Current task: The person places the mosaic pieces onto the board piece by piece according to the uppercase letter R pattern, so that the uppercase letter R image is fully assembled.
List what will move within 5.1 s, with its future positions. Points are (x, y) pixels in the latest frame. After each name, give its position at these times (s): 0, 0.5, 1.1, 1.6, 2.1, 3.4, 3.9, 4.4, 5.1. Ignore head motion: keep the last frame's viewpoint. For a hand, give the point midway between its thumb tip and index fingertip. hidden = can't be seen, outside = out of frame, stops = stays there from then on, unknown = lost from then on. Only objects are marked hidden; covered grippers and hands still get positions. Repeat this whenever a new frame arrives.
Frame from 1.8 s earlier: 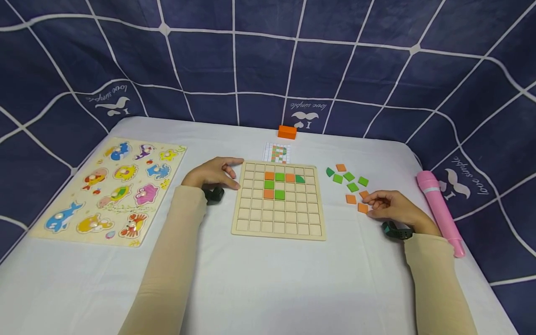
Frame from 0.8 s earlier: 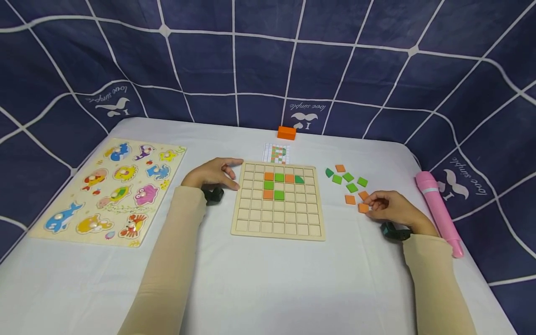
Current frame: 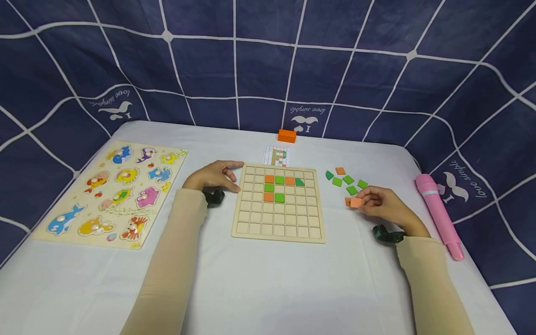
orange square tile: (356, 202) (339, 199) (316, 195) (303, 194) (295, 198) (290, 198) stops
right hand: (360, 206) (342, 203) (318, 198) (303, 196) (295, 199) (304, 190) (326, 175) (329, 172) (324, 177)

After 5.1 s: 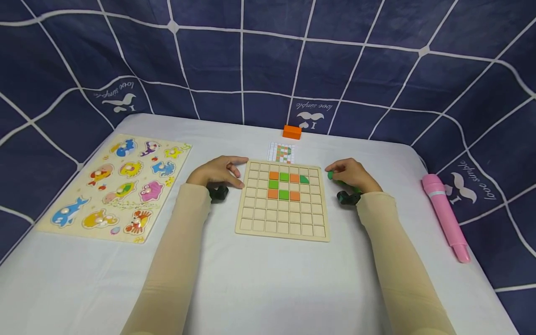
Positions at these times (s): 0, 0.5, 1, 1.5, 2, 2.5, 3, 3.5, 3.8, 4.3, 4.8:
dark green quarter-circle tile: (331, 175) (330, 176) (332, 176) (334, 180) (331, 187) (333, 185) (328, 188) (318, 191) (313, 192) (306, 194) (304, 196)
right hand: (329, 175) (330, 179) (331, 176) (332, 178) (330, 183) (330, 182) (327, 186) (318, 189) (313, 191) (307, 193) (306, 195)

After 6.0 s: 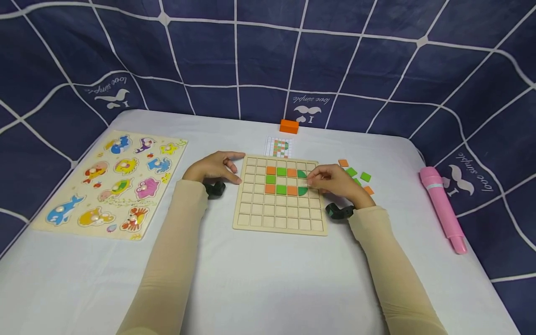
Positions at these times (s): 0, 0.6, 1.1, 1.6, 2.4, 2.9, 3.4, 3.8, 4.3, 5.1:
light green square tile: (365, 177) (365, 177) (365, 177) (365, 177) (365, 177) (365, 177) (365, 177) (367, 176) (368, 172) (350, 169)
right hand: (306, 183) (330, 171) (355, 165) (375, 165) (372, 175) (371, 178) (369, 181) (371, 180) (372, 174) (353, 170)

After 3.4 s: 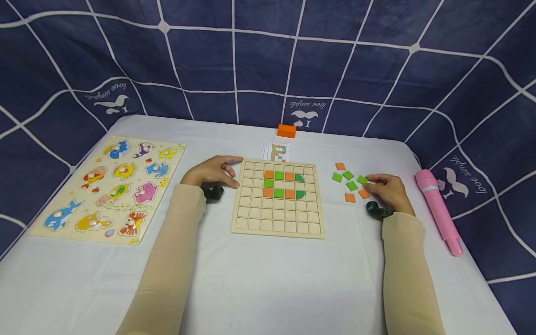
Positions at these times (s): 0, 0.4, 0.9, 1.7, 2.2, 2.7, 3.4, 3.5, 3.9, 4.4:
light green square tile: (362, 180) (363, 179) (364, 174) (347, 171) (331, 171) (316, 174) (303, 182) (302, 183) stops
right hand: (366, 184) (367, 182) (368, 177) (350, 172) (334, 172) (319, 175) (304, 184) (303, 185) stops

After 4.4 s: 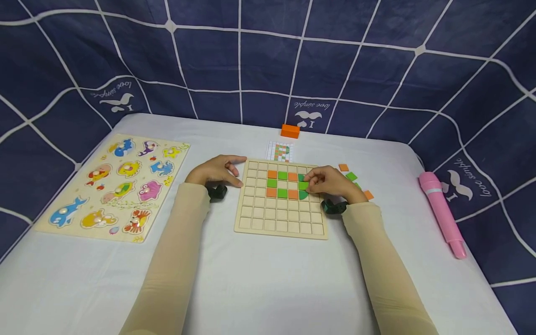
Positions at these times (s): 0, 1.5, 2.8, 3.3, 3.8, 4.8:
right hand: (304, 187) (349, 176) (360, 185) (359, 188) (357, 189) (351, 187)

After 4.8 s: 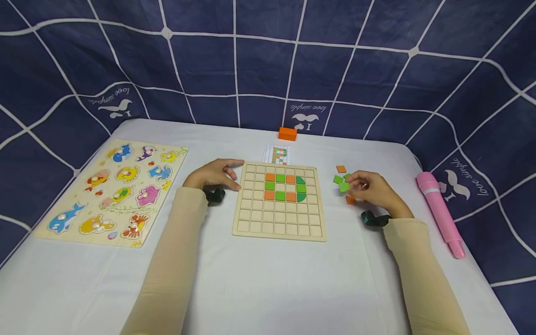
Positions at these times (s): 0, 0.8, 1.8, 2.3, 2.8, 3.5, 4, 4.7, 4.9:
light green square tile: (344, 186) (321, 191) (290, 197) (279, 202) (271, 203) stops
right hand: (348, 189) (325, 193) (291, 201) (278, 205) (269, 207) (266, 208) (270, 204) (308, 193) (321, 188)

